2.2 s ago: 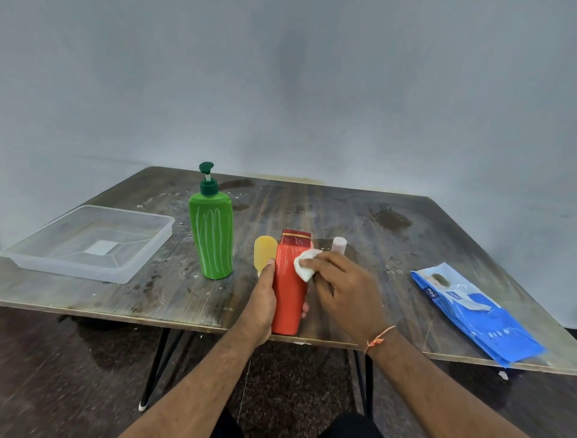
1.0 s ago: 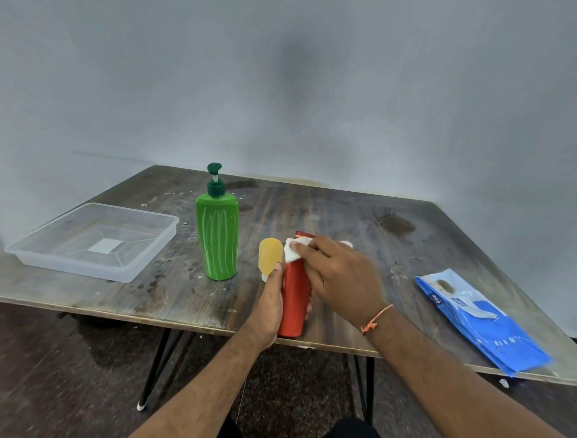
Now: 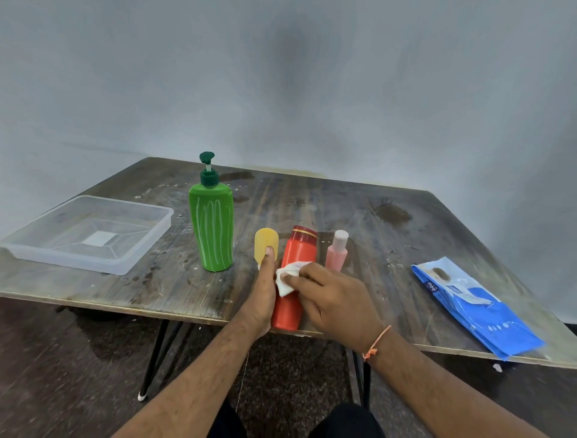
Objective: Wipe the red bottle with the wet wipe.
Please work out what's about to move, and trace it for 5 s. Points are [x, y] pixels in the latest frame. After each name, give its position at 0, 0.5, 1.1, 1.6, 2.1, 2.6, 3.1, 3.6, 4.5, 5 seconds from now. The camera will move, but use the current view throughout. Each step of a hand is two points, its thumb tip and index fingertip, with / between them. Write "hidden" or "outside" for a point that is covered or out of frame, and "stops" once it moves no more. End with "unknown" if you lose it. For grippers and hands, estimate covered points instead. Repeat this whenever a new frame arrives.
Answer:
red shampoo bottle: [294, 278] [288, 273] [291, 270] [297, 275] [297, 276] [299, 276] [294, 275] [295, 272] [304, 264] [298, 264]
white wet wipe: [289, 277] [291, 328] [294, 304] [304, 237] [299, 233] [321, 235] [297, 230] [309, 231] [324, 231] [297, 260]
left hand: [271, 248]/[311, 270] [274, 248]/[310, 272] [274, 247]/[306, 267] [279, 249]/[310, 284] [279, 250]/[310, 282] [281, 251]/[309, 278] [276, 252]/[312, 280] [282, 252]/[311, 265] [323, 291]/[308, 244] [282, 254]/[314, 252]
right hand: [299, 287]/[289, 273] [304, 337]/[289, 328] [306, 307]/[292, 298] [317, 243]/[308, 231] [312, 238]/[303, 224] [322, 243]/[320, 230] [304, 242]/[297, 221] [313, 244]/[320, 219] [323, 243]/[326, 223] [304, 295]/[296, 259]

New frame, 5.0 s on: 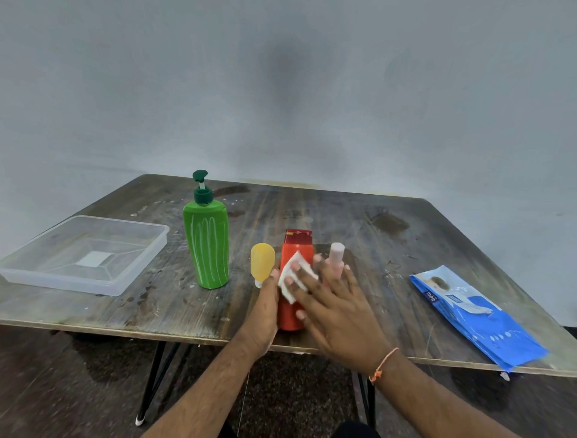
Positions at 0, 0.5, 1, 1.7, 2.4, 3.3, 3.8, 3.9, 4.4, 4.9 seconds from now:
red shampoo bottle: [295, 280] [300, 289] [294, 279] [293, 279] [302, 284] [302, 292] [302, 288] [302, 287] [328, 286] [384, 269]
white wet wipe: [294, 275] [301, 252] [284, 313] [284, 314] [287, 294] [325, 260] [344, 292] [355, 296] [394, 298] [410, 297]
left hand: [278, 270]/[310, 266] [280, 266]/[312, 267] [261, 262]/[300, 271] [264, 261]/[299, 270] [270, 265]/[305, 279] [292, 270]/[313, 292] [297, 281]/[305, 274] [298, 283]/[304, 277] [326, 289]/[324, 270] [379, 282]/[372, 257]
right hand: [301, 312]/[293, 275] [307, 285]/[302, 247] [299, 352]/[284, 314] [299, 354]/[285, 312] [291, 337]/[284, 292] [335, 277]/[325, 260] [345, 303]/[341, 290] [360, 297]/[356, 286] [401, 300]/[401, 288] [416, 298]/[415, 287]

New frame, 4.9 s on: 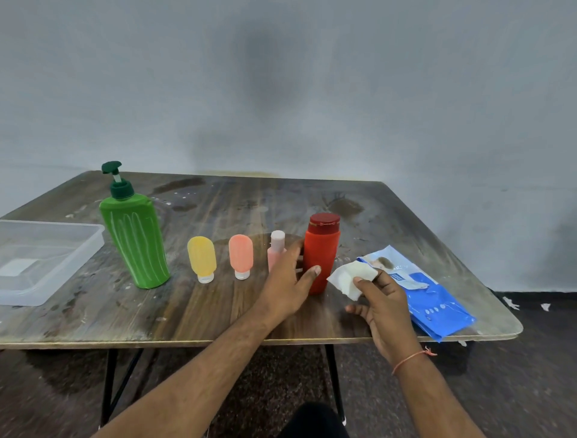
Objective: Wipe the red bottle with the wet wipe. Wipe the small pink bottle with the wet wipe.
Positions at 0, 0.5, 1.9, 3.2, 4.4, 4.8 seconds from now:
white wet wipe: [351, 278] [347, 280] [283, 296] [236, 287] [230, 298] [226, 322]
small pink bottle with pale cap: [276, 253] [276, 253] [249, 301] [234, 298] stops
left hand: [319, 266]/[313, 242] [324, 263]/[315, 229] [243, 271]/[248, 271] [238, 267]/[246, 270] [237, 269]/[245, 275] [242, 274]/[242, 275]
right hand: [356, 279]/[355, 268] [352, 279]/[353, 267] [285, 296]/[285, 282] [249, 289]/[240, 277] [247, 296]/[238, 287] [239, 315]/[230, 309]

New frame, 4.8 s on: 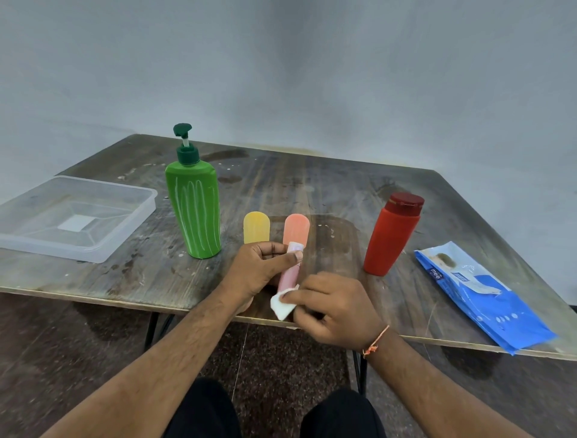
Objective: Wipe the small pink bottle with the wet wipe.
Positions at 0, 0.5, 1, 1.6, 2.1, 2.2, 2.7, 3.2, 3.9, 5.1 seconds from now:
white wet wipe: [283, 303] [287, 284] [293, 271] [291, 286] [294, 291] [295, 301] [297, 273] [298, 266] [296, 271] [289, 294]
left hand: [300, 256]/[297, 256] [296, 252]/[298, 257] [288, 247]/[298, 250] [285, 244]/[297, 246] [285, 243]/[298, 247] [287, 243]/[300, 248] [291, 248]/[302, 250] [292, 248]/[304, 252] [297, 251]/[297, 245] [283, 250]/[290, 239]
right hand: [297, 298]/[288, 291] [302, 283]/[292, 272] [308, 273]/[298, 259] [301, 284]/[294, 276] [302, 286]/[295, 277] [301, 294]/[294, 287] [308, 280]/[303, 266] [309, 275]/[304, 261] [306, 275]/[300, 260] [299, 295]/[291, 284]

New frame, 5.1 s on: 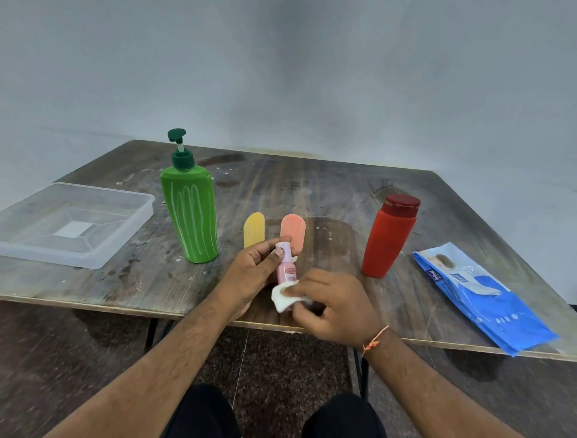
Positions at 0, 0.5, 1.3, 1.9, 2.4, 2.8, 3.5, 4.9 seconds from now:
white wet wipe: [286, 297] [287, 274] [284, 312] [283, 277] [283, 279] [283, 307] [297, 272] [302, 263]
small pink bottle with pale cap: [286, 272] [287, 282] [283, 275] [275, 279] [277, 276] [277, 273] [281, 281] [288, 272]
left hand: [280, 253]/[287, 242] [282, 253]/[291, 245] [277, 249]/[287, 239] [283, 249]/[294, 243] [279, 245]/[291, 239] [276, 244]/[287, 239] [290, 270]/[307, 252] [304, 282]/[298, 241]
right hand: [296, 299]/[288, 287] [301, 281]/[292, 267] [294, 309]/[286, 306] [299, 280]/[289, 263] [296, 283]/[290, 272] [291, 308]/[283, 298] [308, 271]/[304, 260] [313, 271]/[309, 258]

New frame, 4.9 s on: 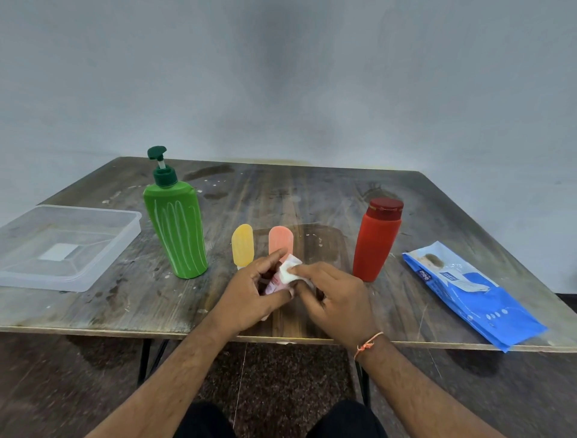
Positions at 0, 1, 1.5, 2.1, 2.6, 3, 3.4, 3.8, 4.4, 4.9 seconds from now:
white wet wipe: [290, 272] [295, 263] [292, 269] [294, 271] [289, 271] [291, 271] [269, 307] [306, 299] [350, 305] [347, 306]
small pink bottle with pale cap: [278, 282] [284, 284] [285, 279] [283, 273] [281, 281] [281, 278] [281, 271] [292, 278] [322, 265] [336, 254]
left hand: [294, 291]/[286, 250] [288, 286]/[292, 258] [294, 296]/[296, 257] [288, 278]/[293, 253] [276, 263]/[296, 272] [275, 261]/[296, 262] [273, 261]/[298, 262] [287, 280]/[289, 253] [314, 274]/[318, 250] [329, 263]/[330, 241]
right hand: [302, 279]/[298, 266] [312, 272]/[304, 258] [308, 276]/[298, 262] [306, 276]/[299, 261] [305, 278]/[295, 263] [305, 275]/[298, 261] [285, 303]/[272, 294] [306, 296]/[301, 284] [352, 303]/[346, 293] [348, 303]/[342, 291]

